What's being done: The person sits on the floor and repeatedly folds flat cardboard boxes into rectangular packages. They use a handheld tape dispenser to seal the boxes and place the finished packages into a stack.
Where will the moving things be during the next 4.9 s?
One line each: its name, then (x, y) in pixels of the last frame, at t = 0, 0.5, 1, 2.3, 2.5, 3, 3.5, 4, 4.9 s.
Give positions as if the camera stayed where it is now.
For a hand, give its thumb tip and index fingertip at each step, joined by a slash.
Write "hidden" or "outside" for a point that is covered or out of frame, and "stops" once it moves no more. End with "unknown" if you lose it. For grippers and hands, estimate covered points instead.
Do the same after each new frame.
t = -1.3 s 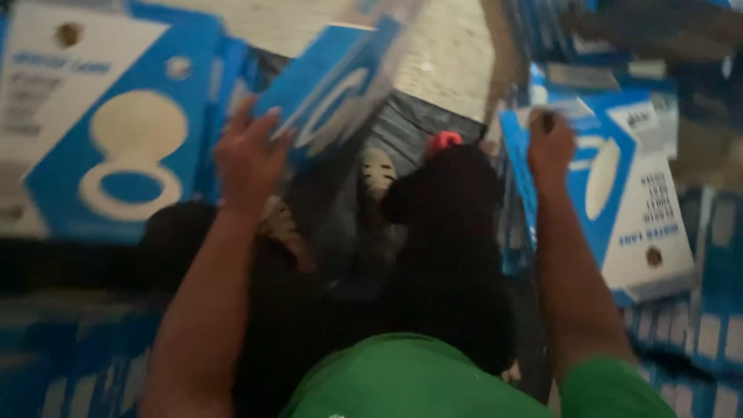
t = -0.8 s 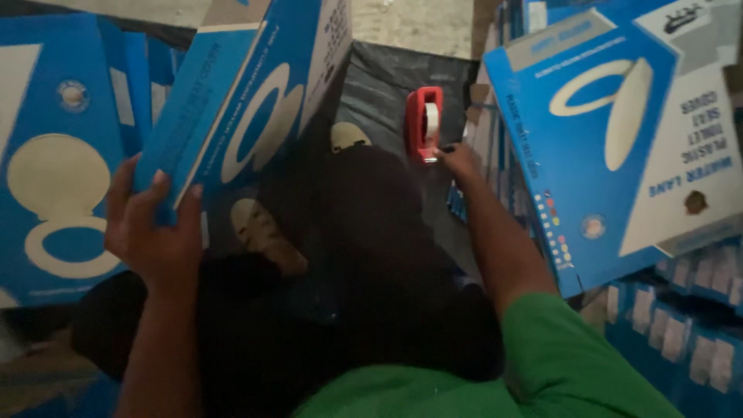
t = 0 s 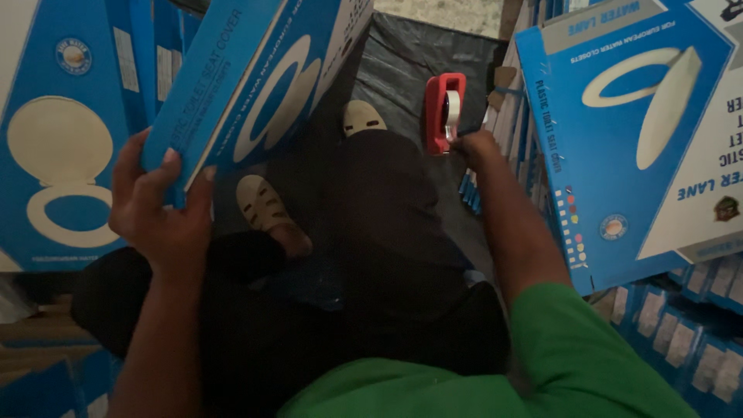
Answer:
blue and white toilet seat cover box: (258, 81) (245, 75) (234, 97) outside outside outside outside outside outside
left hand: (208, 164)/(180, 161) (201, 163)/(168, 157) (194, 169)/(162, 161) (166, 198)/(129, 178) (163, 200)/(123, 185) (166, 188)/(126, 157) (171, 196)/(134, 164) (170, 191)/(136, 165) (177, 191)/(132, 167)
right hand: (451, 139)/(456, 137) (456, 134)/(451, 134) (450, 154)/(457, 158) (187, 150)/(203, 141) (190, 140)/(209, 141) (204, 139)/(214, 134) (245, 127)/(255, 110) (219, 160)/(166, 117) (209, 129)/(119, 67)

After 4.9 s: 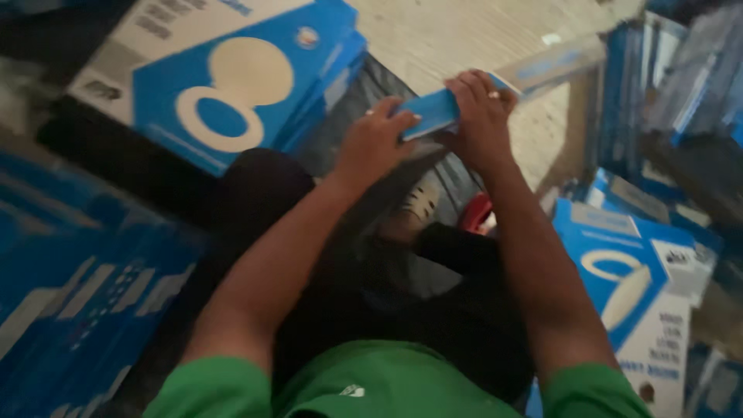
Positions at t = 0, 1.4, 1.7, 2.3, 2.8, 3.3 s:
blue and white toilet seat cover box: (493, 93) (232, 40) (236, 40) (251, 52) stops
flat blue and white toilet seat cover box: (621, 308) (621, 308) (621, 308) (621, 308) (598, 327) (618, 330)
left hand: (413, 146)/(413, 120) (222, 156)/(227, 159) (216, 157)/(220, 158) (227, 151)/(223, 173) (263, 152)/(248, 140) (258, 133)/(245, 128)
right hand: (433, 132)/(449, 80) (445, 246)/(450, 232) (443, 245)/(449, 230) (461, 244)/(470, 235) (558, 371)/(574, 398) (570, 406)/(567, 405)

